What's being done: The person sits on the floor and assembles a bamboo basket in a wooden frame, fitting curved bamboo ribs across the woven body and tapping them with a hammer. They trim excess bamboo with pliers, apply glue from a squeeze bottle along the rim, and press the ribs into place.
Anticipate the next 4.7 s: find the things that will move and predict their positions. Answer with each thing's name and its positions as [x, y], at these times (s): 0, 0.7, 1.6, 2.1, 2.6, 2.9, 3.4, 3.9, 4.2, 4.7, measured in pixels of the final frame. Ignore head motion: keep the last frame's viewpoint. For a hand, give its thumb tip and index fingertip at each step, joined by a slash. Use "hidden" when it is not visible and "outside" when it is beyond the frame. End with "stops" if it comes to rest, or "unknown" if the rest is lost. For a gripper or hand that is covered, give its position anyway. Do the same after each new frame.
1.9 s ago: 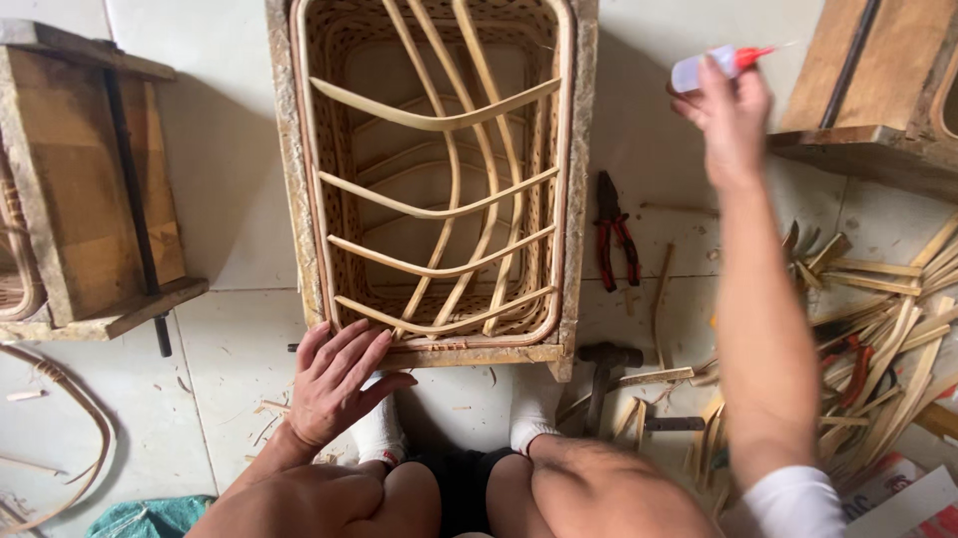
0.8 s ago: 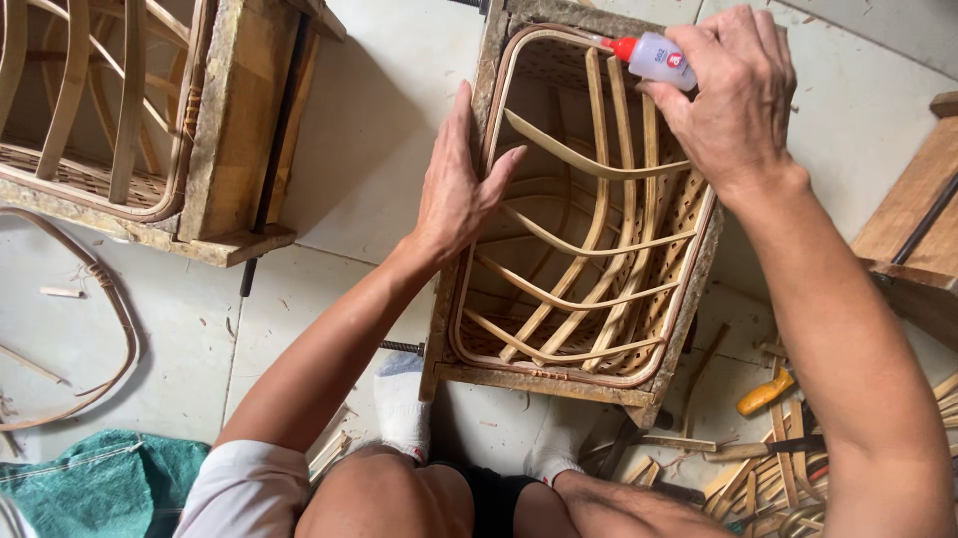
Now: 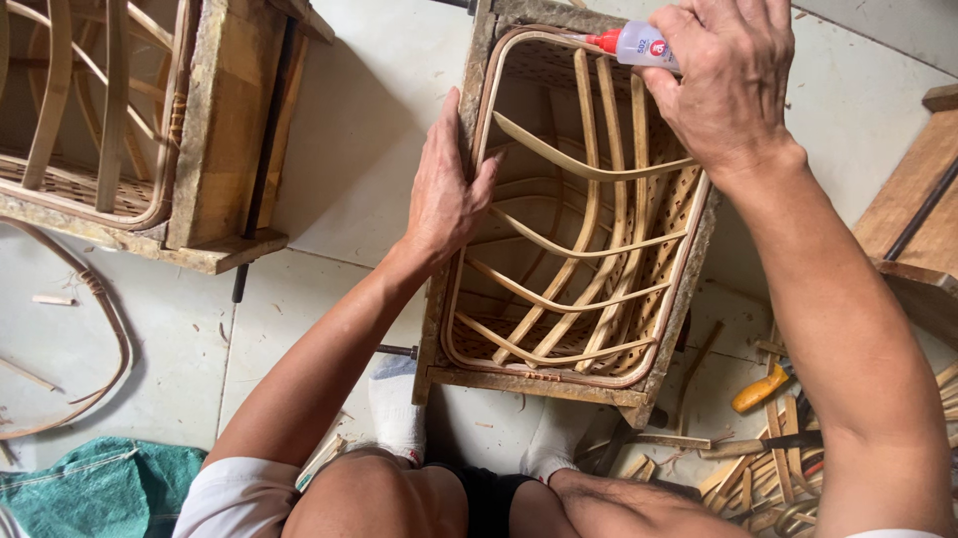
glue squeeze bottle with red nozzle: [642, 45] [703, 66] [752, 91] [786, 112] [779, 130] [710, 252] [711, 225] [700, 287] [699, 278] [681, 336]
wooden frame holding a ribbed bamboo basket: [569, 206] [575, 211] [564, 216] [558, 216] [551, 218] [553, 219] [556, 217] [561, 214] [559, 216] [556, 222]
left hand: [494, 159]/[447, 85] [489, 161]/[444, 85] [480, 164]/[437, 86] [479, 164]/[434, 87] [474, 164]/[435, 87] [475, 163]/[436, 88] [477, 161]/[437, 86] stops
right hand: [660, 58]/[667, 37] [699, 78]/[717, 51] [753, 102]/[773, 83] [778, 129]/[801, 113] [771, 156]/[803, 128] [724, 249]/[700, 242] [722, 220]/[700, 234] [711, 281]/[687, 276] [709, 276]/[685, 281] [691, 338]/[668, 335]

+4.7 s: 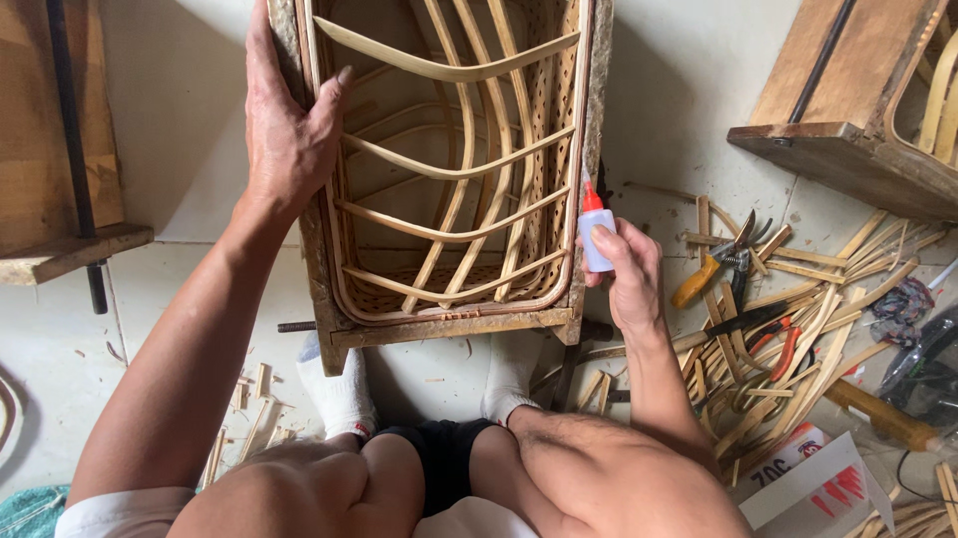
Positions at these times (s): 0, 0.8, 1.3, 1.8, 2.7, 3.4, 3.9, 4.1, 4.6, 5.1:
glue squeeze bottle with red nozzle: [597, 235] [593, 281] [585, 331] [595, 326] [569, 311] [540, 309] [506, 311] [493, 312] [487, 297] [368, 201]
wooden frame holding a ribbed bamboo basket: [446, 142] [453, 152] [448, 176] [452, 190] [457, 184] [466, 165] [463, 149] [462, 147] [462, 135] [467, 126]
left hand: [340, 82]/outside [348, 70]/[293, 26] [336, 191]/[289, 141] [378, 322]/[312, 248] [387, 324]/[315, 245] [378, 322]/[324, 239] [378, 316]/[329, 238] [376, 315]/[330, 238] [366, 310]/[334, 243] [358, 291]/[340, 241]
right hand: [603, 233]/[585, 237] [598, 280]/[581, 285] [591, 331]/[573, 329] [589, 341]/[602, 305] [577, 324]/[575, 294] [541, 320]/[540, 288] [511, 323]/[507, 290] [492, 328]/[491, 290] [487, 308]/[483, 272] [388, 186]/[349, 175]

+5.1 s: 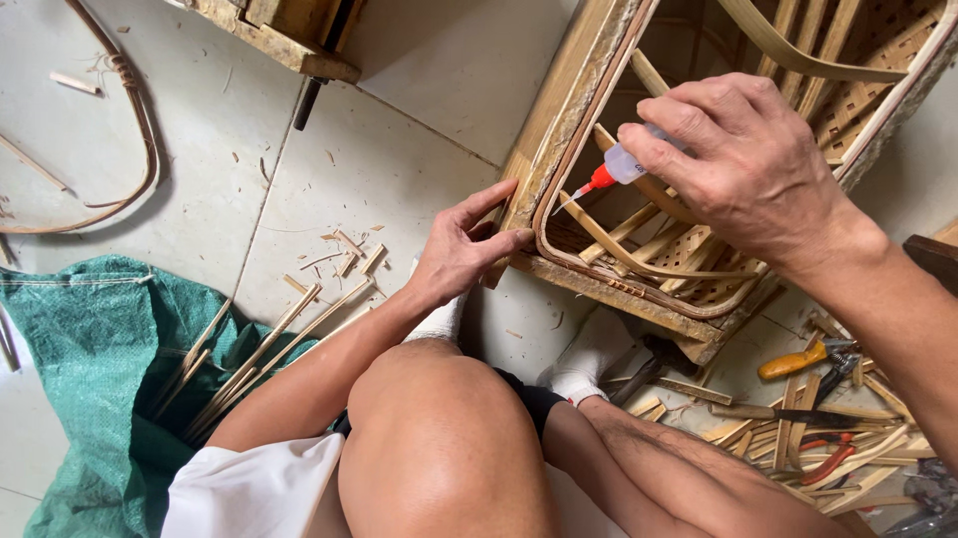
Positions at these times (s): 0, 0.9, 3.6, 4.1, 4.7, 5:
glue squeeze bottle with red nozzle: [626, 161] [688, 60] hidden outside outside outside
wooden frame holding a ribbed bamboo basket: [726, 131] [741, 122] [716, 110] [704, 118] [702, 121] [694, 124]
left hand: [523, 236]/[515, 180] [525, 241]/[517, 185] [510, 256]/[504, 197] [502, 253]/[497, 196] stops
right hand: [651, 155]/[630, 129] [718, 26]/[695, 11] unknown

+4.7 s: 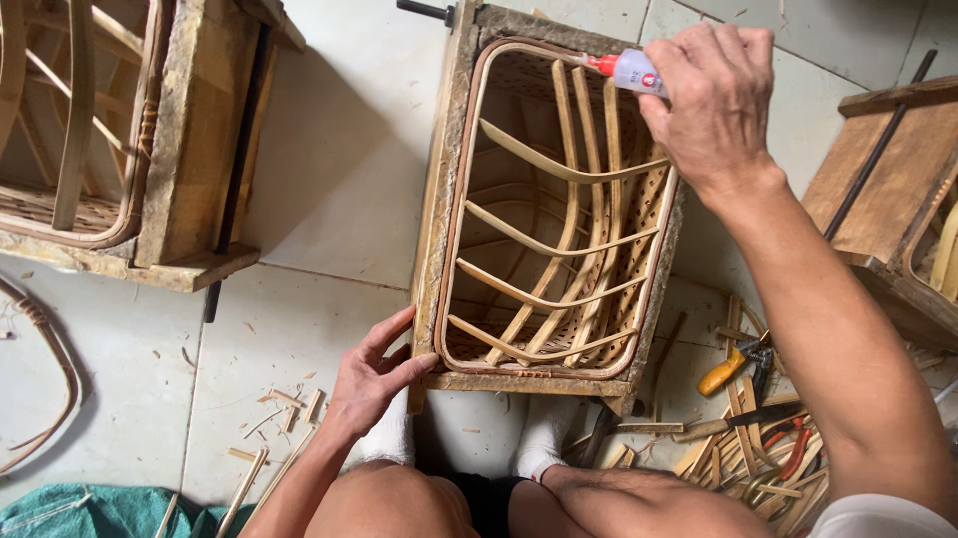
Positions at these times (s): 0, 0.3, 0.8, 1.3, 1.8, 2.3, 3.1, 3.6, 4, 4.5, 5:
glue squeeze bottle with red nozzle: [636, 72] [663, 77] [684, 90] [697, 98] [687, 227] [673, 216] [671, 271] [659, 287] [648, 328] [636, 384] [629, 421]
wooden frame holding a ribbed bamboo basket: [554, 209] [550, 212] [545, 214] [540, 217] [521, 219] [519, 216] [527, 217] [528, 217] [528, 219] [526, 236] [522, 247]
left hand: [429, 361]/[414, 308] [424, 362]/[411, 308] [416, 365]/[404, 308] [413, 366]/[401, 308] [403, 370]/[389, 317] [399, 370]/[385, 317] [403, 368]/[389, 315] [405, 368]/[391, 313] [406, 367]/[393, 312] [408, 367]/[396, 314] [404, 362]/[393, 320]
right hand: [655, 88]/[658, 66] [672, 98]/[681, 72] [694, 107]/[701, 84] [717, 123]/[724, 104] [690, 227]/[671, 222] [683, 215]/[658, 225] [682, 268]/[654, 262] [670, 290]/[644, 293] [659, 330]/[634, 330] [645, 387]/[621, 376] [639, 425]/[616, 418]

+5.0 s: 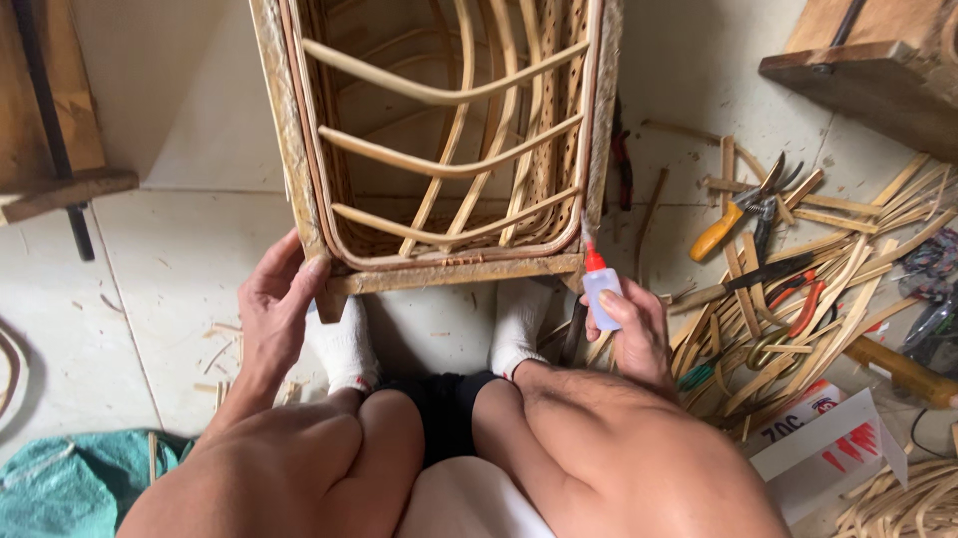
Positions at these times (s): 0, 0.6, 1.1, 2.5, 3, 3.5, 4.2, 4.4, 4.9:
glue squeeze bottle with red nozzle: [602, 293] [630, 257] [623, 256] [543, 252] [511, 255] [468, 253] [565, 74] [459, 56] outside
wooden frame holding a ribbed bamboo basket: [445, 105] [454, 125] [459, 112] [464, 69] [463, 58] [472, 46] [465, 35] [457, 28] [455, 9]
left hand: [324, 266]/[310, 222] [369, 283]/[306, 208] [368, 281]/[307, 205] [397, 286]/[317, 194] [398, 284]/[317, 189] [399, 281]/[320, 187] [293, 254]/[259, 157] [298, 240]/[258, 156] [287, 192]/[272, 166]
right hand: [610, 295]/[589, 293] [639, 275]/[642, 236] [631, 270]/[631, 236] [548, 268]/[544, 231] [520, 271]/[515, 233] [479, 265]/[474, 231] [570, 97]/[562, 40] [476, 57]/[452, 7] outside

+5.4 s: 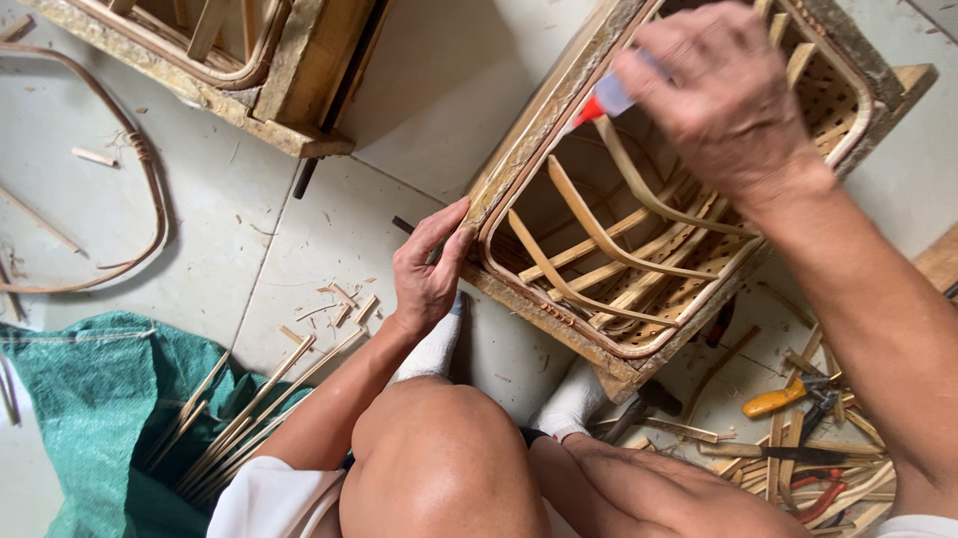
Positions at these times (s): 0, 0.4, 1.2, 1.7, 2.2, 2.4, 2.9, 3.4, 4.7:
glue squeeze bottle with red nozzle: [617, 91] [684, 27] [776, 62] [823, 80] [801, 58] [828, 81] [853, 117] [860, 240] hidden
wooden frame holding a ribbed bamboo basket: [674, 164] [670, 161] [653, 160] [640, 174] [628, 171] [635, 169] [627, 169] [624, 179] [609, 182]
left hand: [463, 232]/[462, 206] [459, 231]/[461, 207] [451, 235]/[452, 214] [437, 236]/[441, 216] [435, 235]/[439, 217] [435, 235]/[438, 217] [424, 232]/[425, 214] [415, 205]/[416, 188] [410, 174]/[415, 161]
right hand: [648, 67]/[642, 58] outside/[719, 5] unknown

